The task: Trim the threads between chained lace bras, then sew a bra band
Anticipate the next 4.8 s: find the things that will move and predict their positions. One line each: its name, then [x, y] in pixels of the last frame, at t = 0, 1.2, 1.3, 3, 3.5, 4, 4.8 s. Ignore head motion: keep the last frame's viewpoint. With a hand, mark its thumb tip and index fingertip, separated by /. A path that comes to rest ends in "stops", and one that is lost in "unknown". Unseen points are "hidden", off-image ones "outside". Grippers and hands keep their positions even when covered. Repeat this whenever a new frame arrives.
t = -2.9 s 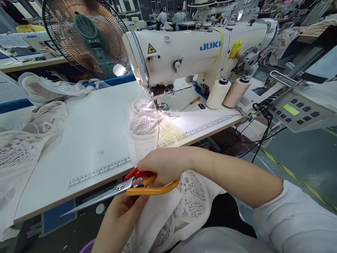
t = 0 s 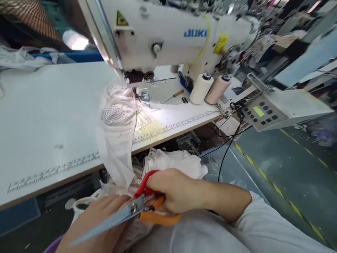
scissors with orange and red handles: [138, 206] [178, 174] [163, 174] [147, 185] [145, 185] [149, 190] [161, 192]
pale pink lace bra: [134, 225] [137, 232] [145, 232] [136, 215] [135, 218] [133, 224] [132, 233]
left hand: [120, 217]/[138, 218] [133, 197]/[130, 175] [140, 193]/[138, 172] unknown
right hand: [152, 210]/[157, 203] [162, 193]/[159, 182] [145, 198]/[145, 184] [143, 203]/[142, 183] [141, 209]/[140, 187] [144, 209]/[149, 191] [148, 207]/[161, 195]

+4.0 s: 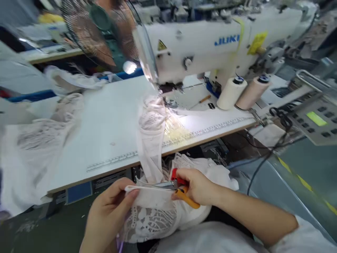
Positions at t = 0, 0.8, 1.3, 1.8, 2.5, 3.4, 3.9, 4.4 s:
scissors with orange and red handles: [176, 187] [186, 191] [188, 203] [179, 196] [185, 196] [215, 176] [231, 191] [211, 170]
pale pink lace bra: [163, 213] [162, 220] [155, 223] [158, 212] [158, 206] [161, 197] [169, 215] [162, 208]
right hand: [171, 203]/[176, 187] [175, 202]/[186, 194] [177, 209]/[184, 205] [175, 206]/[188, 199] [178, 197]/[183, 198] [206, 181]/[207, 179] [220, 201]/[222, 199] [197, 177]/[198, 175]

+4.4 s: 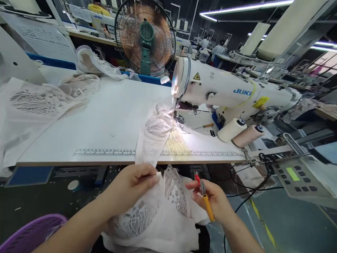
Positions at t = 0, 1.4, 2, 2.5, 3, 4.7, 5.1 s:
scissors with orange and red handles: [204, 193] [175, 188] [174, 188] [173, 189] hidden [196, 192] [184, 193]
pale pink lace bra: [155, 218] [148, 217] [147, 220] [147, 219] [148, 219] [140, 206] [139, 207]
left hand: [158, 177]/[151, 187] [158, 175]/[150, 183] [158, 177]/[152, 184] [159, 177]/[152, 182] [150, 176]/[145, 181] unknown
right hand: [190, 196]/[190, 194] [170, 212]/[182, 197] [167, 209]/[181, 201] [167, 204]/[180, 201] unknown

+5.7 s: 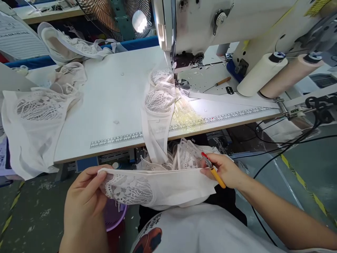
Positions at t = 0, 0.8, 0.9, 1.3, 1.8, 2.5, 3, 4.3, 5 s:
scissors with orange and red handles: [211, 167] [206, 169] [204, 170] [210, 161] [212, 160] [203, 169] [203, 171] [217, 159] [212, 170]
pale pink lace bra: [155, 188] [161, 187] [171, 187] [194, 181] [197, 181] [185, 179] [185, 180] [193, 176] [189, 179]
left hand: [114, 170]/[102, 171] [129, 162]/[122, 155] unknown
right hand: [200, 171]/[209, 171] [203, 172]/[211, 173] [205, 173]/[211, 172] [204, 170]/[215, 165] [204, 167]/[217, 162] [208, 179]/[212, 175] [205, 185]/[211, 179] [211, 176]/[222, 169] [204, 179]/[211, 173]

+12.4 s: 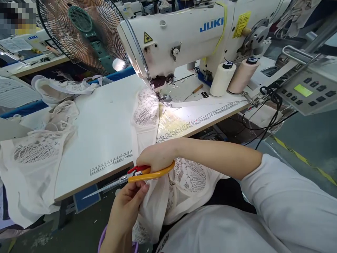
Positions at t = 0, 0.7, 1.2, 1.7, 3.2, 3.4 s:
scissors with orange and red handles: [129, 177] [129, 177] [162, 174] [160, 183] hidden [185, 150]
pale pink lace bra: [166, 193] [168, 191] [153, 198] [149, 199] [164, 201] [164, 191]
left hand: [147, 185]/[144, 191] [148, 178]/[146, 174] [137, 178]/[137, 183] [133, 178]/[133, 186] [154, 186]/[159, 185] [145, 188]/[148, 184]
right hand: [151, 174]/[150, 174] [150, 170]/[151, 172] [164, 196]/[173, 180] [161, 202]/[175, 194] unknown

